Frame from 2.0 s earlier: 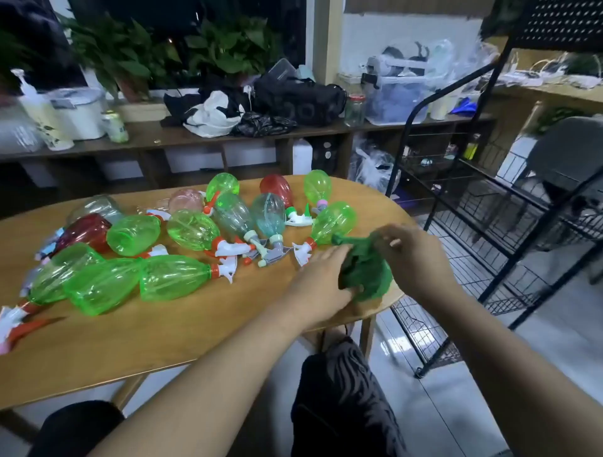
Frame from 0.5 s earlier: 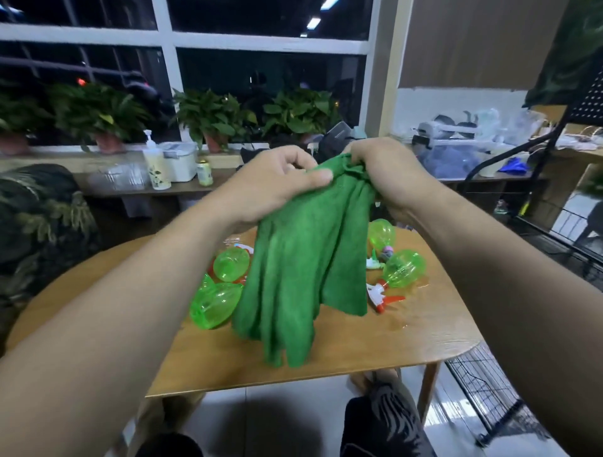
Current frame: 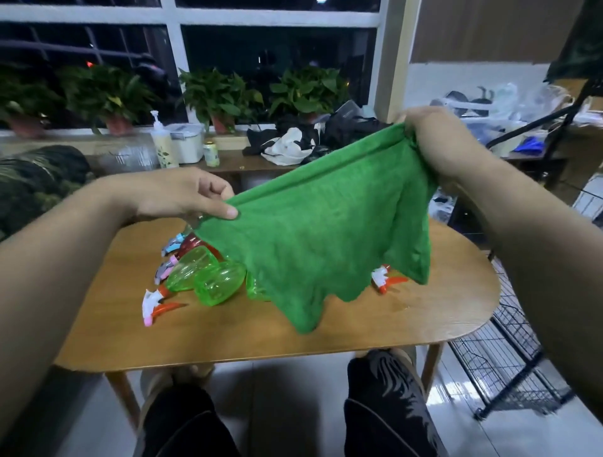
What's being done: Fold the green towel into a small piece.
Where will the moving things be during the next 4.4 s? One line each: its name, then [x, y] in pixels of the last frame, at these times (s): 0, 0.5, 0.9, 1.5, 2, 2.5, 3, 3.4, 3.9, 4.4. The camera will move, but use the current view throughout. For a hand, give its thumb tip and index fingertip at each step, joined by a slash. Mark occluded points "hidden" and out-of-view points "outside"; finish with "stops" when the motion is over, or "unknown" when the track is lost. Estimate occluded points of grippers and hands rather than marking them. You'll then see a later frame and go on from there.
green towel: [330, 221] [329, 239] [350, 372] outside outside outside outside outside outside outside
left hand: [243, 215]/[215, 214] [237, 171]/[237, 181] [229, 341]/[235, 353] outside outside outside outside outside outside/[248, 444] outside
right hand: [407, 133]/[398, 141] [455, 170]/[438, 168] [471, 305]/[463, 314] [419, 392]/[413, 401] [400, 400]/[394, 381] [445, 398]/[463, 405] [474, 446]/[473, 437] outside outside/[415, 438] [435, 420]/[446, 426]

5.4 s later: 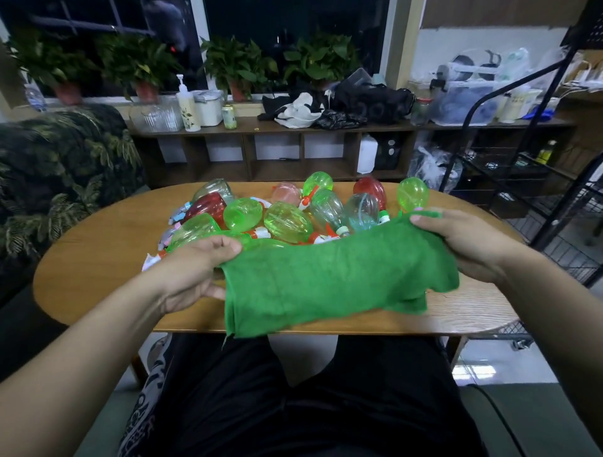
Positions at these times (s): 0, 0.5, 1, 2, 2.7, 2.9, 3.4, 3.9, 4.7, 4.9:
green towel: [334, 278] [336, 302] [325, 307] [287, 317] [288, 301] [291, 303] [302, 302] [305, 306] [324, 296] [317, 294]
left hand: [242, 247]/[246, 258] [234, 286]/[240, 281] [257, 287]/[272, 283] [245, 301]/[254, 293] [298, 357]/[290, 327] [283, 350]/[285, 328] [268, 299]/[271, 307] [288, 288]/[282, 282] [313, 331]/[320, 301] [286, 270]/[294, 274]
right hand: [411, 221]/[398, 226] [404, 258]/[396, 264] [361, 236]/[352, 242] [324, 307]/[312, 307] [325, 321]/[315, 311] [325, 314]/[317, 304] [336, 283]/[348, 302] [336, 305]/[334, 290] [344, 281]/[348, 279] [319, 267]/[326, 256]

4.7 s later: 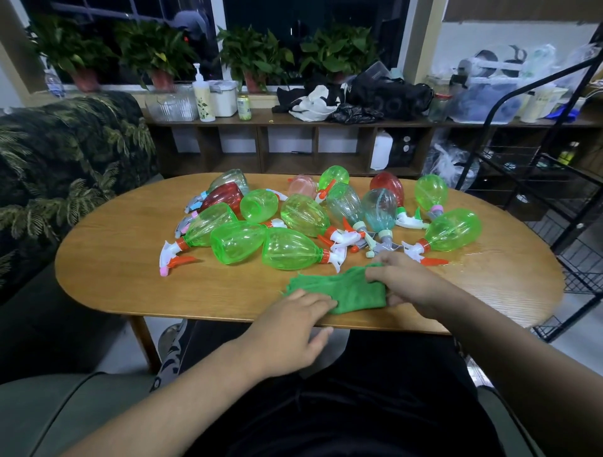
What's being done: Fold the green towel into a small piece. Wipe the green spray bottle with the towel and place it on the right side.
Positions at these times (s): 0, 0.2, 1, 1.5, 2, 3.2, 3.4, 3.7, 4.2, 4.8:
green towel: [341, 290] [335, 288] [315, 299] [313, 297] [324, 263] [352, 189] [348, 191] [350, 203] [363, 200] [378, 215]
green spray bottle with white and orange trigger: [295, 250] [295, 250] [295, 250] [295, 250] [295, 250] [307, 222] [307, 225] [308, 234] [306, 238] [292, 215]
left hand: [330, 324]/[338, 295] [304, 262]/[311, 267] [290, 301]/[317, 282] [311, 322]/[304, 301] [308, 237]/[307, 256] [304, 255]/[317, 208] [306, 258]/[320, 213] [305, 270]/[322, 221] [303, 279]/[312, 224] [295, 234]/[284, 200]
right hand: [362, 276]/[365, 274] [337, 261]/[345, 250] [331, 318]/[312, 296] [326, 309]/[313, 288] [318, 263]/[314, 246] [350, 186]/[351, 178] [345, 189]/[347, 180] [345, 200]/[347, 189] [360, 197]/[364, 187] [373, 215]/[382, 199]

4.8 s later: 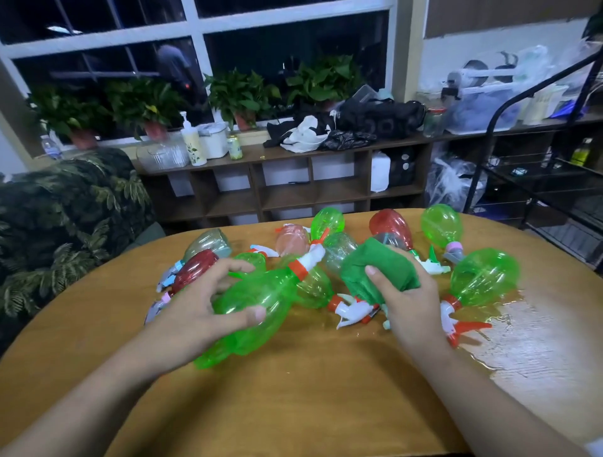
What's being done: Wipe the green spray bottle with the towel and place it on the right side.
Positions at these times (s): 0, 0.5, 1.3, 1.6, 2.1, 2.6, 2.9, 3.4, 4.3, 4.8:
green towel: [377, 269] [358, 285] [339, 310] [330, 315] [322, 332] [326, 340] [333, 319] [342, 319] [321, 337] [335, 319]
green spray bottle with white and orange trigger: [257, 303] [319, 313] [309, 344] [308, 343] [289, 326] [280, 323] [307, 337] [316, 345] [290, 325] [314, 346]
left hand: [271, 318]/[258, 269] [344, 359]/[306, 279] [326, 380]/[308, 306] [326, 373]/[297, 300] [320, 364]/[273, 290] [317, 359]/[263, 287] [331, 373]/[295, 299] [337, 384]/[304, 305] [324, 363]/[274, 289] [337, 385]/[301, 305]
right hand: [370, 270]/[379, 250] [346, 294]/[350, 265] [341, 322]/[330, 290] [339, 333]/[321, 297] [343, 349]/[311, 326] [353, 356]/[310, 335] [355, 344]/[319, 308] [353, 315]/[330, 288] [323, 352]/[300, 329] [335, 321]/[320, 292]

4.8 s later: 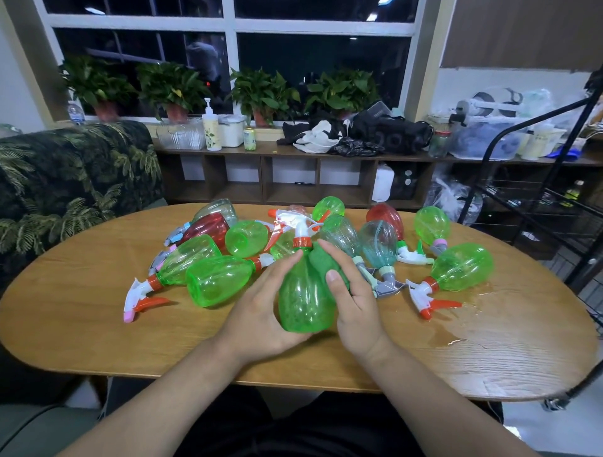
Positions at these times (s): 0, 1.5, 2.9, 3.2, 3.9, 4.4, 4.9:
green towel: [327, 269] [319, 274] [313, 278] [319, 277] [334, 269] [324, 273] [322, 276]
green spray bottle with white and orange trigger: [305, 292] [292, 276] [282, 271] [290, 280] [312, 297] [296, 284] [294, 281]
left hand: [320, 326]/[300, 254] [311, 305]/[278, 243] [309, 299]/[270, 238] [315, 312]/[283, 244] [324, 333]/[306, 255] [321, 318]/[287, 245] [317, 316]/[284, 247]
right hand: [327, 270]/[318, 244] [313, 284]/[301, 257] [308, 291]/[298, 264] [316, 284]/[306, 254] [334, 269]/[324, 248] [322, 281]/[313, 252] [319, 282]/[311, 252]

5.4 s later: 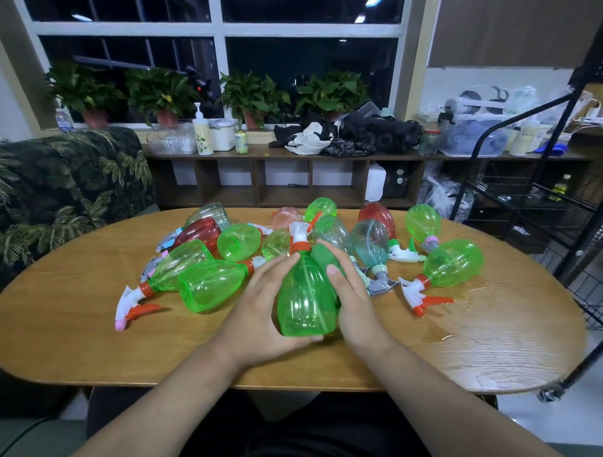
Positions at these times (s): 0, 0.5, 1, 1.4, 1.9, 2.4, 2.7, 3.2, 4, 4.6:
green towel: [326, 266] [317, 271] [317, 273] [327, 269] [323, 270] [308, 276] [322, 273] stops
green spray bottle with white and orange trigger: [305, 295] [290, 285] [291, 290] [306, 297] [301, 294] [276, 277] [300, 294] [304, 293] [296, 285] [297, 286]
left hand: [321, 339]/[298, 255] [314, 318]/[280, 246] [315, 323]/[282, 252] [324, 339]/[299, 254] [319, 328]/[295, 254] [300, 303]/[261, 242] [321, 331]/[293, 255] [320, 325]/[296, 253] [317, 327]/[284, 245] [317, 321]/[288, 249]
right hand: [325, 268]/[314, 246] [314, 280]/[307, 251] [311, 281]/[304, 252] [324, 267]/[313, 246] [317, 275]/[313, 248] [302, 290]/[293, 260] [318, 276]/[312, 248] [317, 272]/[313, 246] [320, 268]/[310, 248] [316, 273]/[311, 248]

